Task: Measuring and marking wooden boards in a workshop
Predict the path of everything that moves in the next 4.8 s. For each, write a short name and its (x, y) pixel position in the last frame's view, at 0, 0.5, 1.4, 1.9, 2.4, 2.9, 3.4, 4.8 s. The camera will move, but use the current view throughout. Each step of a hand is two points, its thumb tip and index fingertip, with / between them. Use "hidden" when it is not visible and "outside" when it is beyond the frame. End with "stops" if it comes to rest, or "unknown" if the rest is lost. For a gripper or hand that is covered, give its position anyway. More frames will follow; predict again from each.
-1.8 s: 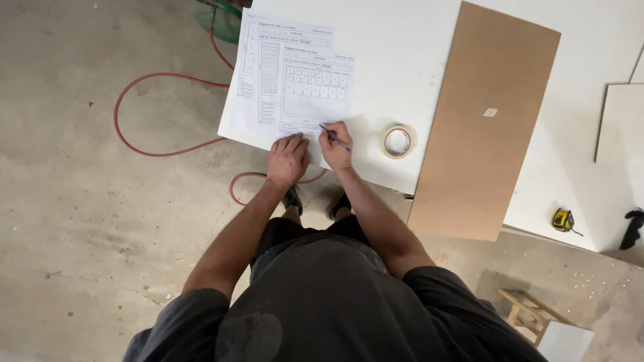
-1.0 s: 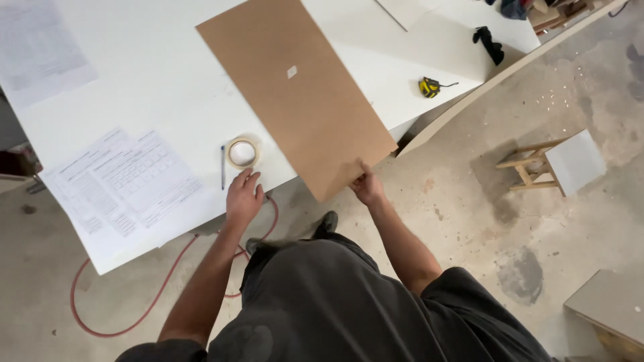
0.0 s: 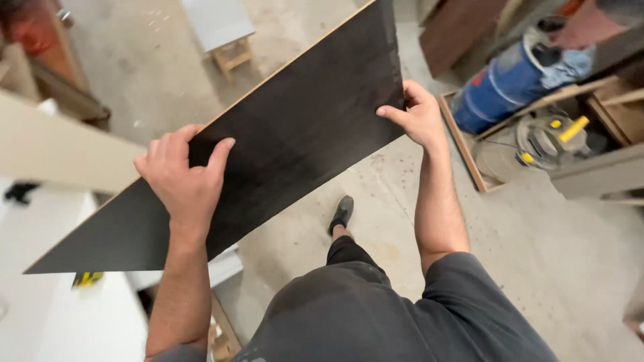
narrow brown board with black face: (257, 156) (412, 1) outside outside outside hidden hidden hidden
left hand: (230, 135)/(201, 131) (369, 6)/outside outside outside (412, 35)/(405, 42) (423, 126)/(418, 134) (404, 234)/(402, 240) outside
right hand: (377, 111)/(389, 91) (475, 28)/(481, 25) outside (482, 0)/(481, 3) (441, 3)/(445, 7) (375, 74)/(372, 75) (315, 178)/(316, 171) outside

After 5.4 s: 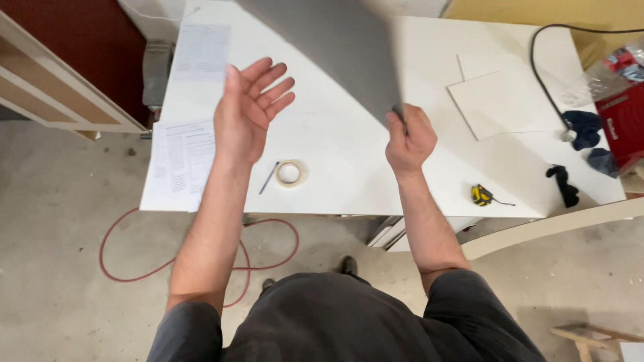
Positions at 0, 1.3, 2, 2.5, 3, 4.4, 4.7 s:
blue ballpoint pen: (269, 178) (269, 178) (269, 178) (269, 178) (269, 178) (262, 157) (373, 152)
roll of masking tape: (290, 174) (348, 174) (357, 175) (354, 178) (309, 176) (278, 179) (278, 179)
wide brown board with dark gray face: (337, 45) (370, 134) stops
left hand: (224, 71)/(269, 62) (351, 194)/(345, 186) (352, 180)/(350, 178) (361, 168)/(361, 171) (317, 188)/(315, 169) (265, 164)/(261, 167) (360, 153)/(350, 146)
right hand: (391, 113)/(390, 109) (381, 183)/(379, 176) (362, 176)/(366, 169) (365, 170)/(365, 168) (369, 128)/(375, 110) (339, 175)/(336, 178) (359, 165)/(358, 166)

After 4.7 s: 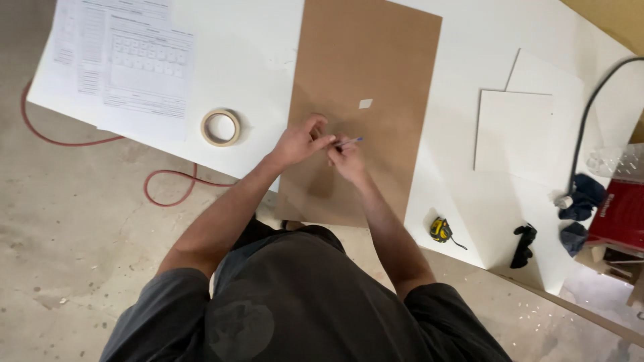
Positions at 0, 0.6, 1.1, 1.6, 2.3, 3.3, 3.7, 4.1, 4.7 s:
blue ballpoint pen: (346, 143) (377, 111) (391, 109) (266, 146) (143, 116) (244, 87) (244, 87) hidden hidden
wide brown board with dark gray face: (360, 111) (360, 111) (360, 111) (360, 111) (360, 111) (360, 111) (365, 114) (420, 140) outside
small piece of masking tape: (365, 104) (365, 104) (365, 104) (365, 104) (365, 104) (365, 104) (365, 104) (424, 96) hidden
left hand: (330, 138)/(324, 122) (311, 148)/(304, 127) (313, 147)/(305, 127) (190, 146)/(187, 137) (143, 130)/(144, 119) (202, 151)/(206, 140) (276, 144)/(290, 123) (431, 122)/(417, 118) outside
right hand: (327, 145)/(327, 145) (365, 109)/(365, 107) (378, 106)/(376, 104) (252, 143)/(254, 139) (146, 111)/(144, 107) (341, 237)/(356, 223) (348, 215)/(353, 205) (453, 272)/(462, 264) outside

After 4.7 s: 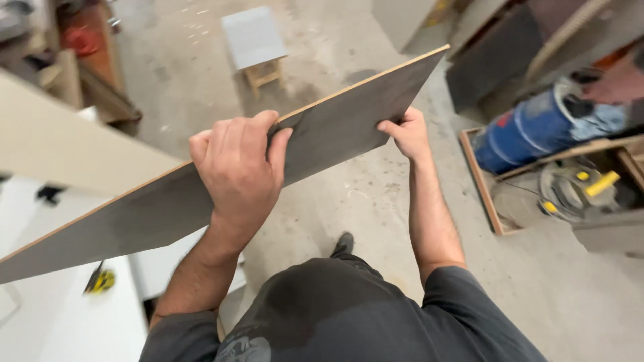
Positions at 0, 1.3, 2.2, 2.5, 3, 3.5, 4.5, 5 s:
wide brown board with dark gray face: (267, 166) (476, 48) (483, 65) (475, 67) stops
left hand: (283, 122)/(273, 121) (415, 2)/outside outside (421, 4)/(411, 10) outside/(366, 6) (334, 117)/(327, 109) (242, 297)/(244, 296) outside
right hand: (378, 124)/(382, 113) (505, 25)/(505, 29) (521, 18)/(520, 21) outside/(466, 8) (366, 5)/(357, 29) (313, 113)/(292, 115) (209, 233)/(206, 230) (162, 309)/(169, 298)

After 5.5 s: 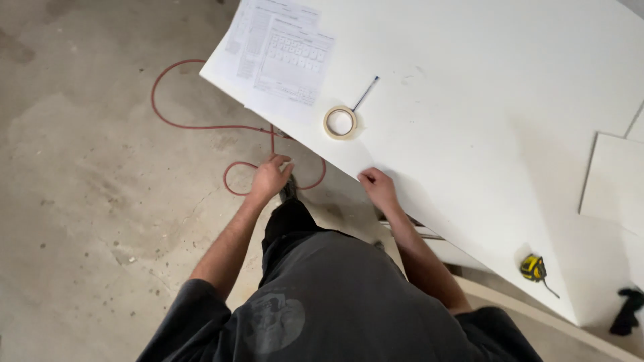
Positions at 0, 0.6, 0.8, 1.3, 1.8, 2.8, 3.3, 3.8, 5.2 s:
blue ballpoint pen: (365, 94) (365, 94) (361, 92) (391, 127) (396, 160) (359, 131) (359, 131) hidden hidden
roll of masking tape: (341, 123) (341, 123) (341, 123) (333, 126) (317, 98) hidden hidden hidden hidden
yellow and black tape measure: (532, 267) (532, 267) (532, 267) (532, 267) (532, 267) (532, 267) (519, 257) hidden outside
left hand: (289, 165)/(289, 160) (293, 141)/(290, 118) (292, 142)/(289, 118) (334, 159)/(340, 138) (324, 114)/(329, 91) (393, 183)/(398, 168) (500, 265)/(516, 241) unknown
right hand: (359, 176)/(360, 175) (337, 128)/(342, 129) (352, 101)/(366, 111) (381, 126)/(380, 124) (380, 168)/(376, 178) (387, 302)/(381, 305) outside outside outside

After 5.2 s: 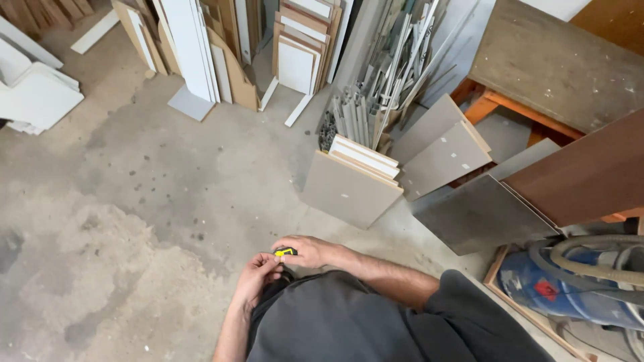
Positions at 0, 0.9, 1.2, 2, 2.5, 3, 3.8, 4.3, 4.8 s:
yellow and black tape measure: (285, 252) (246, 31) outside outside outside outside outside outside outside
stack of white and brown panels: (300, 50) (300, 50) (300, 50) (300, 50) (300, 50) (300, 50) (305, 52) (297, 58) (306, 39)
left hand: (278, 258)/(277, 260) (246, 23)/(248, 39) (250, 3)/(253, 15) outside outside outside outside outside outside
right hand: (282, 257)/(273, 248) (237, 42)/(244, 32) outside outside/(316, 0) outside (320, 4)/outside (325, 8)/outside (319, 13)/(326, 2) outside

